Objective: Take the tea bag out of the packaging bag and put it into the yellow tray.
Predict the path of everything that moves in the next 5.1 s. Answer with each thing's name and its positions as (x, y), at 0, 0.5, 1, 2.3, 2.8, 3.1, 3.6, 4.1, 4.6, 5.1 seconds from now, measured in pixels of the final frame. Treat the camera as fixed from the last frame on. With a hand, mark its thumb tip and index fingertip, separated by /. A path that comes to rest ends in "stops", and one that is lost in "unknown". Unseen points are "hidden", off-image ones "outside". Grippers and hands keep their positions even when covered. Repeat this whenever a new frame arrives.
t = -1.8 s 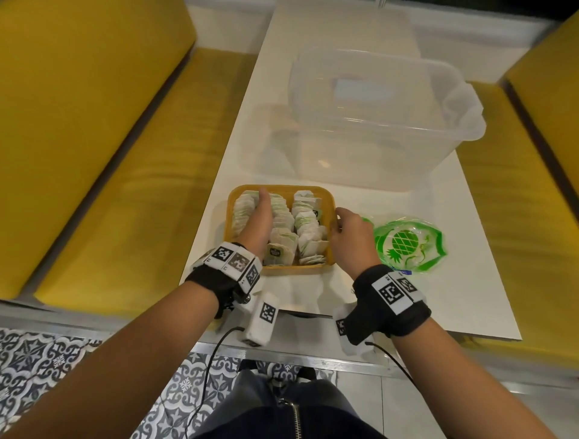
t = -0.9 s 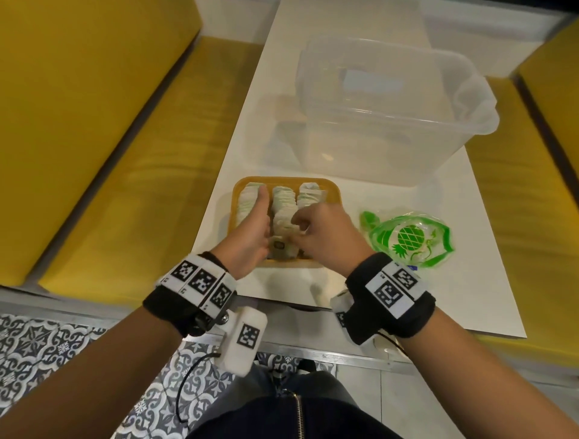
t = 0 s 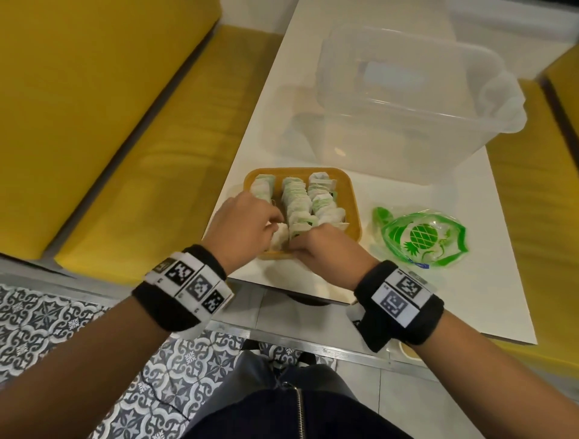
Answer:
row of white tea bags: (298, 208) (298, 208) (292, 203) (287, 199) (287, 199) (287, 199) (287, 199) (305, 211) stops
row of white tea bags: (265, 199) (270, 233) (260, 207) (266, 212) (268, 208) (268, 210) (269, 193) stops
left hand: (279, 222)/(284, 217) (288, 232)/(282, 229) (273, 240)/(274, 236) (275, 261)/(256, 231) (271, 256)/(255, 229) (270, 257)/(255, 230) (270, 213)/(260, 197) (304, 174)/(303, 191) (292, 166)/(301, 188) (308, 166)/(302, 183)
right hand: (293, 250)/(283, 255) (306, 260)/(298, 252) (289, 231)/(276, 225) (275, 236)/(274, 230) (272, 227)/(273, 215) (280, 224)/(278, 216) (344, 191)/(329, 190) (325, 203)/(311, 194) (316, 201)/(309, 197) (351, 193)/(339, 189)

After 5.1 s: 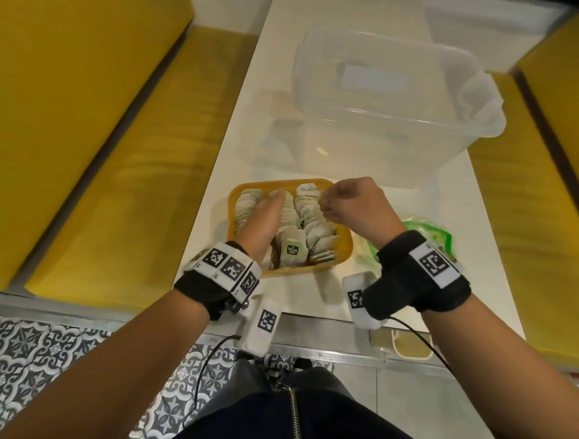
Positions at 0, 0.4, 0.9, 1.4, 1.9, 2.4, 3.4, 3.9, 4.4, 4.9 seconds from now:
row of white tea bags: (289, 229) (290, 215) (296, 219) (296, 210) (307, 239) (305, 246) (307, 222) (307, 222) (307, 222) (291, 231)
left hand: (288, 180)/(284, 195) (305, 241)/(307, 235) (302, 241)/(299, 237) (286, 259)/(278, 259) (308, 211)/(309, 214) (308, 217)/(316, 224) (311, 170)/(313, 191) (304, 169)/(304, 192) (275, 155)/(281, 155) (274, 226)/(286, 214)
right hand: (334, 205)/(322, 202) (323, 236)/(312, 228) (323, 224)/(313, 225) (327, 216)/(315, 216) (351, 215)/(337, 218) (331, 223)/(327, 225) (347, 217)/(336, 221) (346, 217)/(336, 221) (355, 197)/(351, 186) (300, 215)/(294, 217)

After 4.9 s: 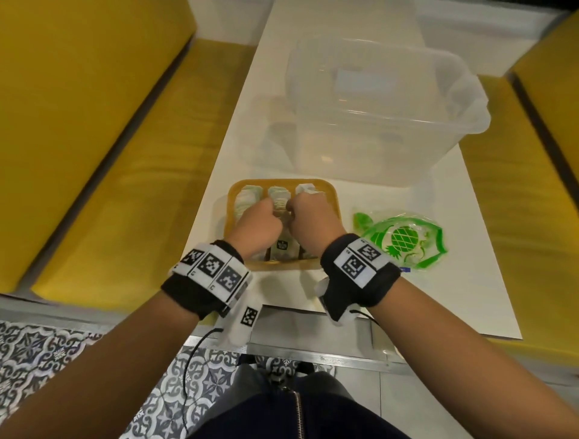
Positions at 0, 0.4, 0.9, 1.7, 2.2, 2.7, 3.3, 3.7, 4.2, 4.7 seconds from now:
row of white tea bags: (282, 224) (279, 222) (277, 223) (279, 228) (283, 223) (282, 208) (281, 206) (280, 220) (280, 220) (281, 225)
row of white tea bags: (306, 192) (306, 192) (306, 192) (306, 192) (311, 221) (312, 218) (313, 223) (312, 221) (301, 215) (301, 215)
left hand: (269, 223)/(281, 212) (272, 215)/(287, 205) (278, 220)/(292, 217) (282, 244)/(284, 221) (295, 258)/(291, 228) (298, 234)/(304, 208) (292, 236)/(298, 225) (308, 264)/(309, 250) (259, 239)/(268, 222) (268, 224)/(278, 223)
right hand: (295, 212)/(289, 214) (299, 210)/(290, 207) (295, 219)/(291, 220) (340, 210)/(328, 204) (320, 241)/(313, 243) (311, 243)/(304, 238) (320, 201)/(310, 197) (322, 188)/(310, 188) (311, 202)/(303, 213) (299, 229)/(294, 230)

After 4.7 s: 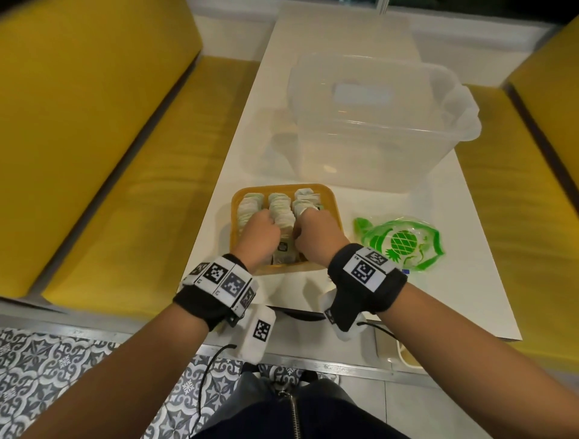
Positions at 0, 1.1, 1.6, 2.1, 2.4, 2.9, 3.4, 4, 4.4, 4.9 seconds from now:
row of white tea bags: (307, 203) (307, 203) (307, 203) (307, 203) (307, 203) (307, 203) (307, 203) (307, 203) (307, 203) (313, 229)
row of white tea bags: (250, 211) (250, 211) (250, 211) (250, 226) (253, 226) (256, 208) stops
left hand: (271, 228)/(280, 228) (275, 184)/(289, 204) (268, 238)/(272, 237) (254, 238)/(253, 243) (257, 240)/(261, 235) (277, 263)/(278, 250) (244, 267)/(261, 257) (282, 256)/(287, 254) (280, 261)/(279, 263) (290, 241)/(289, 239)
right hand: (301, 232)/(296, 234) (301, 217)/(294, 219) (285, 240)/(276, 230) (278, 244)/(279, 250) (276, 262)/(275, 267) (284, 268)/(281, 270) (281, 258)/(269, 257) (316, 255)/(306, 258) (311, 258)/(304, 262) (315, 238)/(308, 228)

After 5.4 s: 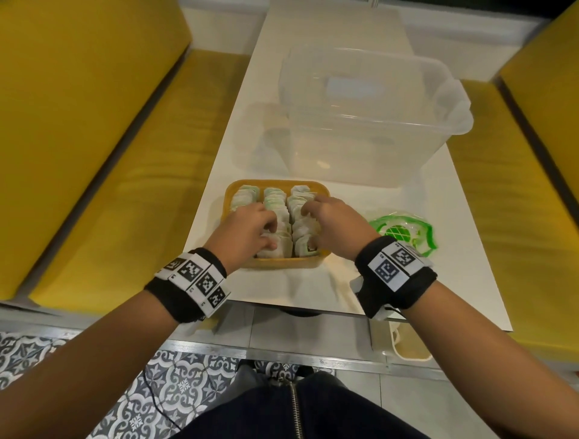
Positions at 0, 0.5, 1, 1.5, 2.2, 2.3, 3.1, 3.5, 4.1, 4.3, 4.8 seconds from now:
row of white tea bags: (278, 222) (279, 222) (279, 223) (279, 222) (270, 209) stops
row of white tea bags: (245, 198) (245, 198) (245, 198) (245, 198) (245, 198) (245, 198) (245, 198) (245, 198) (249, 209) (245, 205) (243, 223)
left hand: (276, 245)/(274, 233) (283, 245)/(278, 227) (264, 245)/(266, 236) (274, 243)/(276, 238) (303, 202)/(297, 187) (308, 196)/(300, 193) (301, 171)/(321, 191) (303, 170)/(323, 192) (262, 224)/(267, 222) (270, 230)/(274, 223) (229, 232)/(230, 214)
right hand: (316, 239)/(305, 216) (311, 243)/(306, 230) (314, 251)/(304, 249) (318, 241)/(312, 238) (329, 199)/(318, 198) (329, 196)/(319, 194) (311, 189)/(310, 186) (317, 186)/(309, 188) (309, 229)/(297, 227) (316, 228)/(304, 221) (258, 230)/(254, 228)

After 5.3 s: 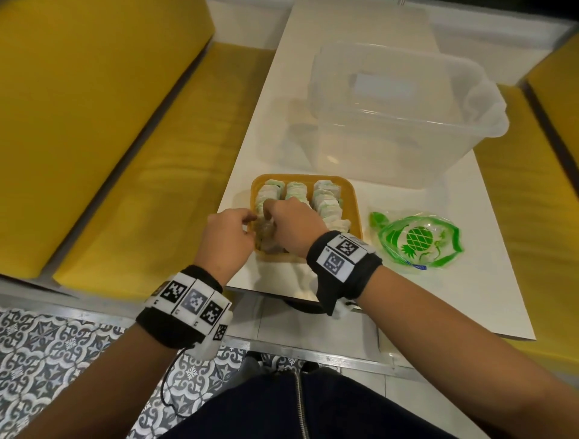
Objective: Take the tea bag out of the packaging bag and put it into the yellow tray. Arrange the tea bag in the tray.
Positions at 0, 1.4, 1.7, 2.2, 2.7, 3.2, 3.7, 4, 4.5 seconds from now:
green pineapple-print packaging bag: (420, 240) (420, 240) (420, 240) (420, 240) (420, 240) (420, 240) (407, 240) (404, 252) (515, 355)
yellow plastic tray: (305, 218) (303, 219) (303, 219) (303, 219) (298, 218) (292, 213) stops
row of white tea bags: (297, 195) (299, 218) (301, 218) (300, 213) stops
left hand: (249, 228)/(257, 214) (265, 232)/(261, 233) (263, 226)/(269, 214) (302, 214)/(301, 198) (294, 256)/(305, 253) (292, 255)/(301, 246) (312, 287)/(314, 284) (383, 292)/(397, 259) (512, 334)/(538, 328)
right hand: (274, 220)/(268, 210) (315, 228)/(304, 223) (320, 223)/(306, 223) (381, 195)/(377, 191) (346, 260)/(336, 255) (350, 253)/(340, 249) (393, 270)/(419, 211) (414, 266)/(416, 249) (494, 362)/(533, 320)

